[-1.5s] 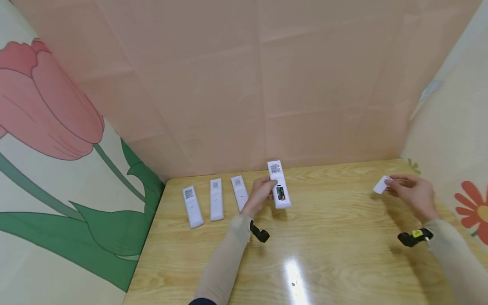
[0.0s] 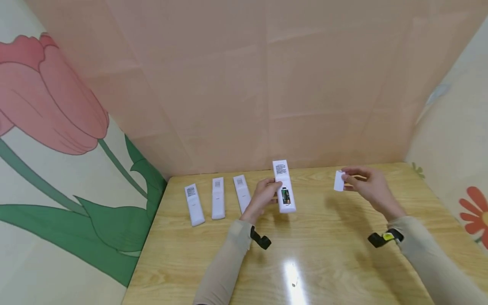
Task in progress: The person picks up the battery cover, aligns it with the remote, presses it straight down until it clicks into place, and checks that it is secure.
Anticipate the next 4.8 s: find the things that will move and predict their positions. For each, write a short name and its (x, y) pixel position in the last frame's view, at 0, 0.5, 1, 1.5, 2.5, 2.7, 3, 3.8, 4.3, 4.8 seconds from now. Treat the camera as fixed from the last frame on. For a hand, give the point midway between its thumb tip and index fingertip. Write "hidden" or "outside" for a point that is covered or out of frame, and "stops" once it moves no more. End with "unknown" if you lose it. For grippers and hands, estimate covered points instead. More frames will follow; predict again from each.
white battery cover: (339, 180) (328, 184) (319, 183) (310, 184) (299, 188) (297, 188) (295, 190) (291, 194) stops
right hand: (352, 174) (340, 177) (331, 176) (322, 177) (311, 180) (309, 180) (307, 182) (303, 186) stops

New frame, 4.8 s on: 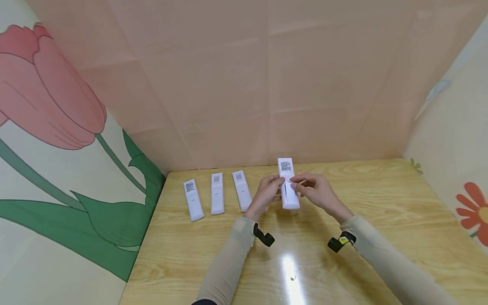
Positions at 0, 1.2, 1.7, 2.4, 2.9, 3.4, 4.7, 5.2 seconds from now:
white remote control: (288, 184) (288, 184) (287, 184) (288, 183) (288, 184) (285, 183) (270, 181) (268, 183)
white battery cover: (290, 191) (290, 193) (289, 193) (289, 193) (289, 194) (286, 194) (272, 191) (270, 192)
left hand: (294, 177) (294, 179) (293, 178) (292, 176) (292, 177) (290, 177) (276, 179) (272, 180)
right hand: (300, 183) (299, 185) (301, 183) (300, 185) (300, 186) (298, 186) (286, 192) (283, 195)

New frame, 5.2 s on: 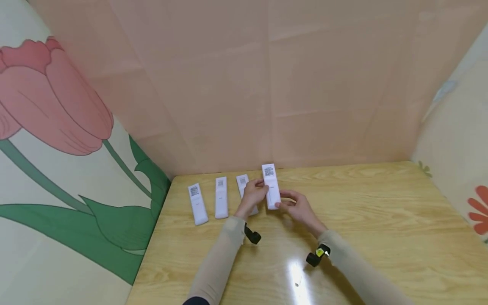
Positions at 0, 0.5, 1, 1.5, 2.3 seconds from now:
left hand: (276, 183) (274, 186) (273, 188) (274, 192) (272, 194)

